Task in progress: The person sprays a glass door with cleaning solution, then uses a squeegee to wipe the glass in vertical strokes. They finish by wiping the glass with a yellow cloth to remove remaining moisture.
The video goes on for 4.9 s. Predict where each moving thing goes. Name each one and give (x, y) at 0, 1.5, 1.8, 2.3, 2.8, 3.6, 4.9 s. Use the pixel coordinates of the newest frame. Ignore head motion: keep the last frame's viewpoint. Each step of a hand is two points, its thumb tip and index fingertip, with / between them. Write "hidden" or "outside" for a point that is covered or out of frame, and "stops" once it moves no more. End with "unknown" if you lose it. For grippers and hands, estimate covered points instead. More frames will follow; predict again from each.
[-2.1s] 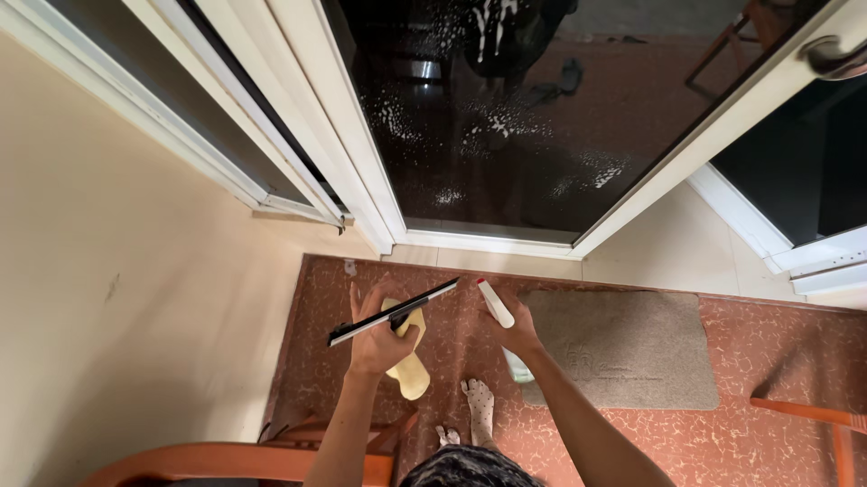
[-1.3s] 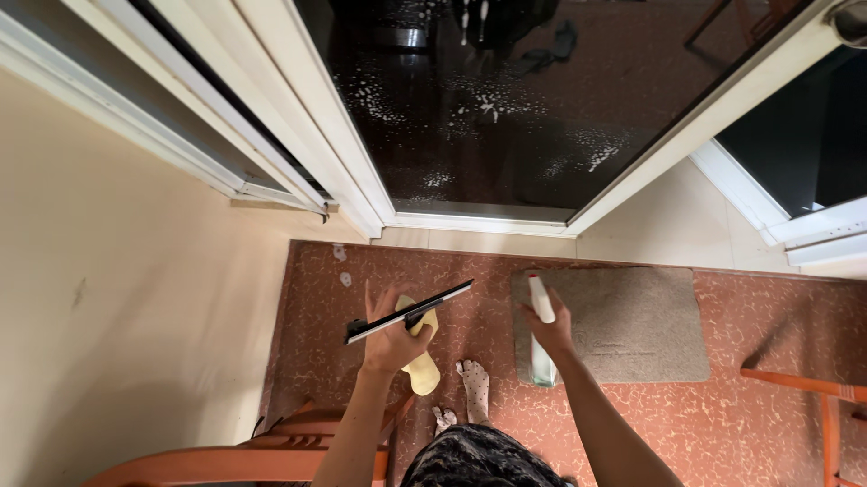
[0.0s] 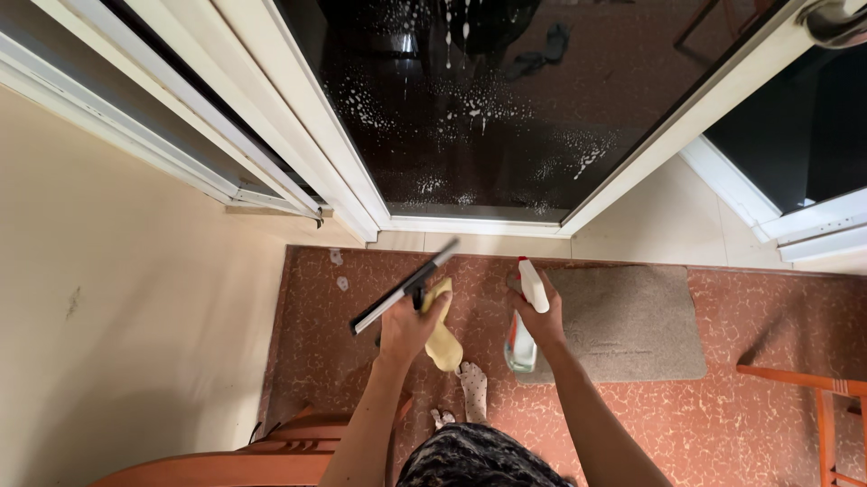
black and white squeegee: (412, 291) (436, 269) (461, 250) (484, 211) (467, 120) (500, 41) outside
spray bottle with white and red trigger: (524, 325) (515, 247) (508, 236) (518, 192) (468, 99) (461, 69) outside
yellow cloth: (442, 333) (485, 298) (508, 301) (520, 264) (519, 144) (490, 96) outside
left hand: (444, 297)/(429, 292) (466, 293)/(464, 286) (496, 278)/(457, 213) (515, 225)/(511, 205) (492, 120)/(480, 117) (473, 111)/(477, 62) outside
right hand: (508, 293)/(519, 269) (506, 216)/(557, 211) (495, 208)/(532, 204) (502, 167)/(518, 160) (479, 200)/(492, 166) (495, 125)/(509, 81) outside

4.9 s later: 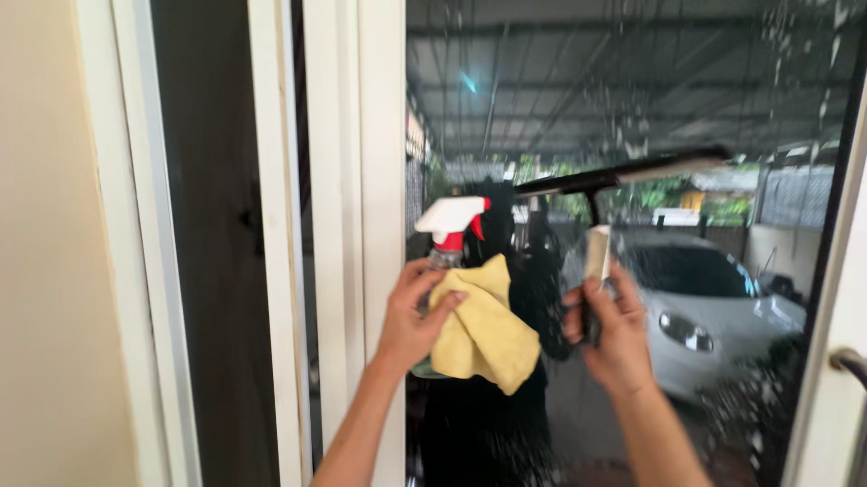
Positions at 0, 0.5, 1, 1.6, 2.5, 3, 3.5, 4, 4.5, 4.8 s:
black and white squeegee: (596, 210) outside outside outside outside outside (560, 21) (554, 48) (555, 79) (544, 107)
spray bottle with white and red trigger: (442, 277) (431, 197) (440, 191) (446, 184) (458, 198) (469, 216) (455, 201) (455, 202) (453, 224) (444, 250)
yellow cloth: (482, 326) (454, 246) (468, 248) (471, 242) (477, 259) (491, 278) (490, 247) (492, 252) (489, 276) (480, 300)
left hand: (462, 295)/(454, 275) (437, 208)/(439, 196) (450, 215)/(451, 198) (455, 210)/(457, 193) (468, 224)/(468, 206) (480, 245)/(481, 227) (477, 214)/(468, 197) (477, 218)/(472, 202) (476, 242)/(466, 224) (467, 269)/(457, 252)
right hand: (592, 282)/(595, 257) (616, 30)/outside outside outside (554, 15)/outside (557, 33)/outside (549, 68)/(574, 13) (546, 103)/(568, 53) (547, 139)/(571, 92) (536, 164)/(559, 120)

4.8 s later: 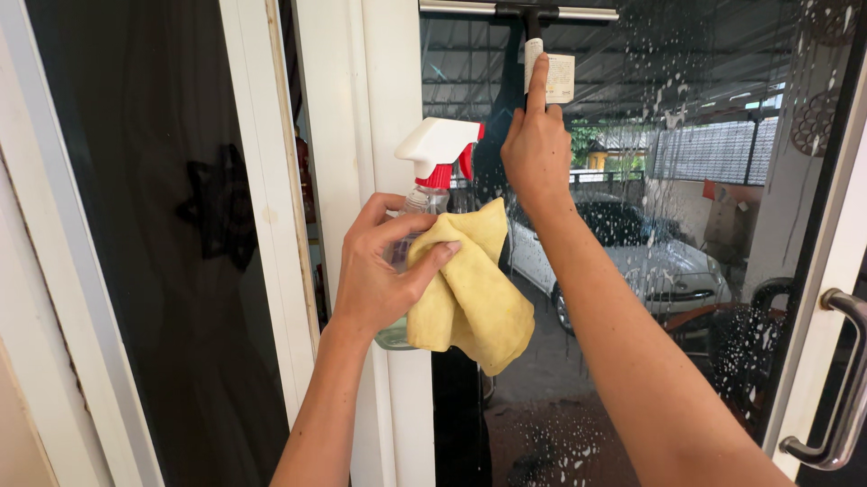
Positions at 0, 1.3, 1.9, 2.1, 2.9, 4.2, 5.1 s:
black and white squeegee: (534, 35) (489, 102) (494, 115) (495, 134) (489, 209) (482, 305) (476, 344)
spray bottle with white and red trigger: (420, 223) (354, 313) (362, 325) (368, 336) (363, 386) (369, 467) outside
yellow cloth: (469, 287) (412, 372) (414, 384) (415, 392) (414, 441) outside outside
left hand: (452, 248)/(437, 225) (388, 339)/(375, 314) (394, 352)/(382, 327) (400, 365)/(385, 339) (393, 418)/(384, 388) outside/(390, 470) outside
right hand: (519, 112)/(552, 53) (481, 171)/(503, 128) (481, 158)/(508, 161) (480, 183)/(507, 186) (472, 259)/(499, 263) (464, 356)/(487, 361) (457, 399)/(481, 402)

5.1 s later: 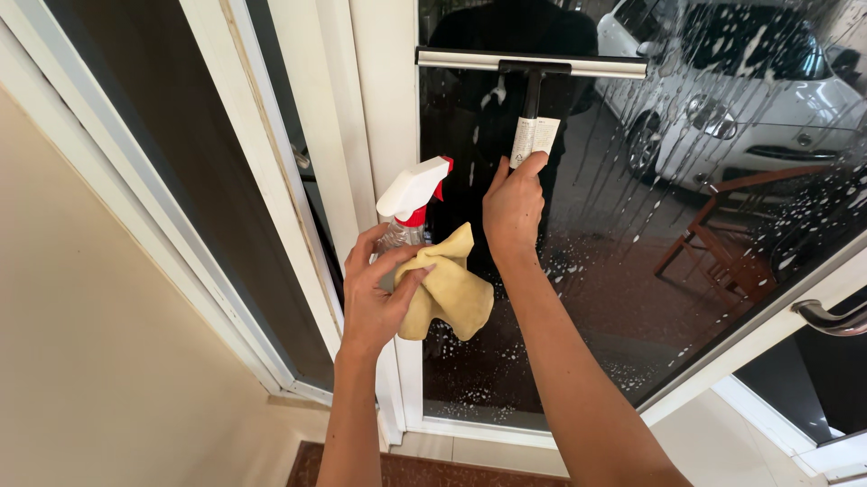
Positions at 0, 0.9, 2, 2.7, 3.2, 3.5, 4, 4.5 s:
black and white squeegee: (534, 101) (521, 155) (505, 143) (496, 166) (492, 188) (492, 204) (491, 230) (492, 252)
spray bottle with white and red trigger: (405, 241) (411, 281) (409, 279) (408, 293) (413, 303) (415, 312) (415, 328) (415, 344)
yellow cloth: (444, 285) (452, 321) (449, 316) (445, 329) (449, 337) (448, 344) (447, 356) (445, 367)
left hand: (428, 273)/(422, 247) (435, 311)/(431, 288) (433, 307)/(428, 284) (431, 320)/(426, 299) (435, 329)/(430, 309) (438, 339)/(434, 320) (435, 354)/(431, 334) (430, 372)/(428, 349)
right hand: (503, 160)/(527, 166) (493, 207)/(517, 213) (481, 188)/(482, 199) (473, 206)/(484, 216) (470, 227)/(482, 235) (469, 242)/(481, 250) (470, 264)/(482, 272) (470, 284)/(481, 290)

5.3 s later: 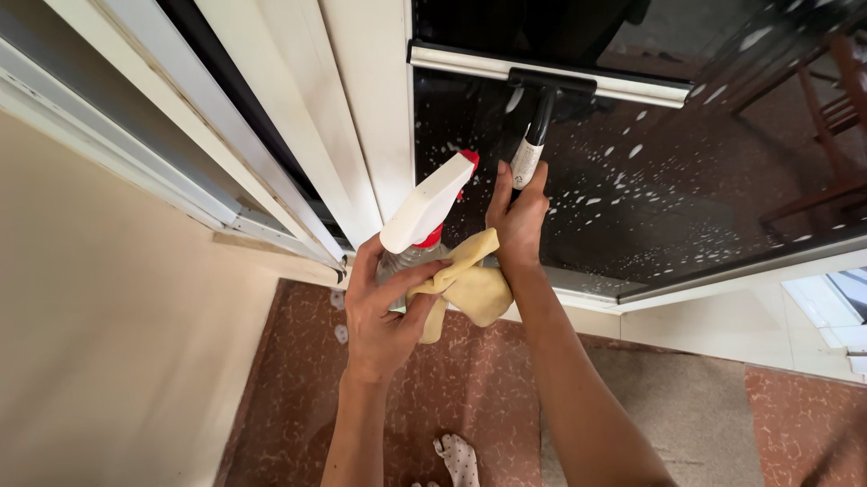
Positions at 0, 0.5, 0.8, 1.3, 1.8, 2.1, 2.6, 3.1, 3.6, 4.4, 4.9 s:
black and white squeegee: (542, 119) (536, 141) (529, 159) (526, 171) (527, 185) (524, 189) (524, 201) (516, 204) (511, 213) (502, 221) (498, 226)
spray bottle with white and red trigger: (419, 250) (419, 257) (413, 266) (408, 262) (400, 268) (399, 269) (403, 271) (401, 269) (401, 270) (405, 277) (408, 280)
yellow cloth: (463, 283) (463, 284) (455, 289) (450, 282) (442, 285) (440, 286) (443, 285) (441, 281) (440, 280) (444, 284) (445, 288)
left hand: (440, 294)/(441, 259) (443, 293)/(441, 263) (437, 300)/(433, 270) (432, 290)/(429, 263) (423, 296)/(422, 270) (420, 298)/(420, 271) (423, 297)/(421, 274) (423, 293)/(421, 271) (423, 292)/(421, 273) (428, 297)/(425, 279) (431, 299)/(428, 283)
right hand: (501, 166)/(513, 173) (498, 182)/(509, 190) (493, 199)/(504, 207) (489, 209)/(498, 210) (491, 218)/(499, 219) (489, 221)/(497, 220) (491, 229)/(499, 227) (486, 232)/(496, 228) (483, 239)/(492, 238) (477, 244)/(486, 241) (473, 248)/(480, 246)

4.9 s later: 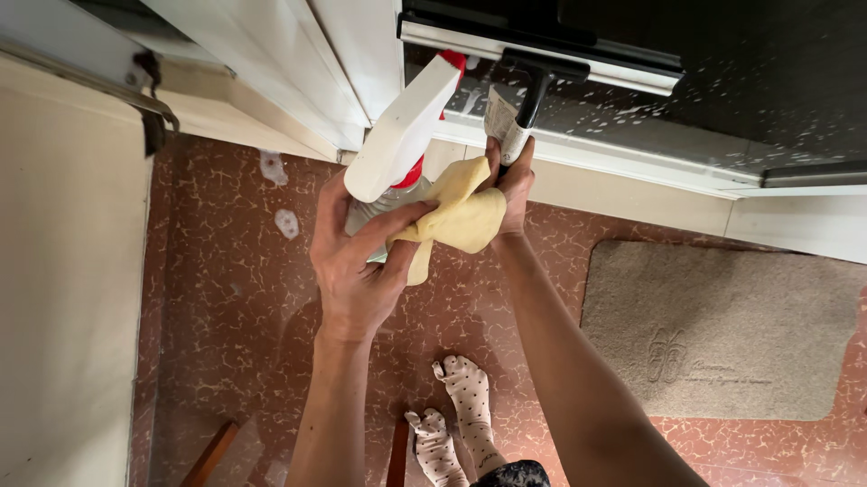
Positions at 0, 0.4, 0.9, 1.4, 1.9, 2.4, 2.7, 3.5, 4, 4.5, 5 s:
black and white squeegee: (534, 100) (533, 109) (528, 125) (512, 140) (505, 146) (500, 153) (500, 153) (511, 156) (569, 180) (552, 223) (585, 209)
spray bottle with white and red trigger: (390, 199) (399, 201) (414, 203) (423, 206) (425, 210) (422, 212) (415, 209) (395, 209) (382, 186) (427, 132) (385, 64)
yellow cloth: (455, 211) (463, 213) (469, 216) (473, 220) (474, 222) (471, 225) (464, 221) (456, 216) (461, 196) (518, 189) (546, 149)
left hand: (431, 229)/(425, 205) (431, 230)/(432, 208) (441, 231)/(441, 211) (450, 231)/(450, 215) (454, 234)/(451, 219) (447, 238)/(448, 222) (441, 235)/(439, 220) (433, 232)/(428, 212) (422, 219)/(422, 193) (483, 197)/(481, 155) (473, 158)/(470, 72)
right hand: (492, 138)/(502, 133) (497, 147)/(504, 151) (495, 159)/(501, 155) (508, 183)/(492, 178) (483, 188)/(483, 184) (478, 192)/(478, 189) (477, 192)/(477, 190) (492, 197)/(499, 204) (563, 234)/(542, 231) (561, 289)/(526, 294) (587, 292)/(532, 329)

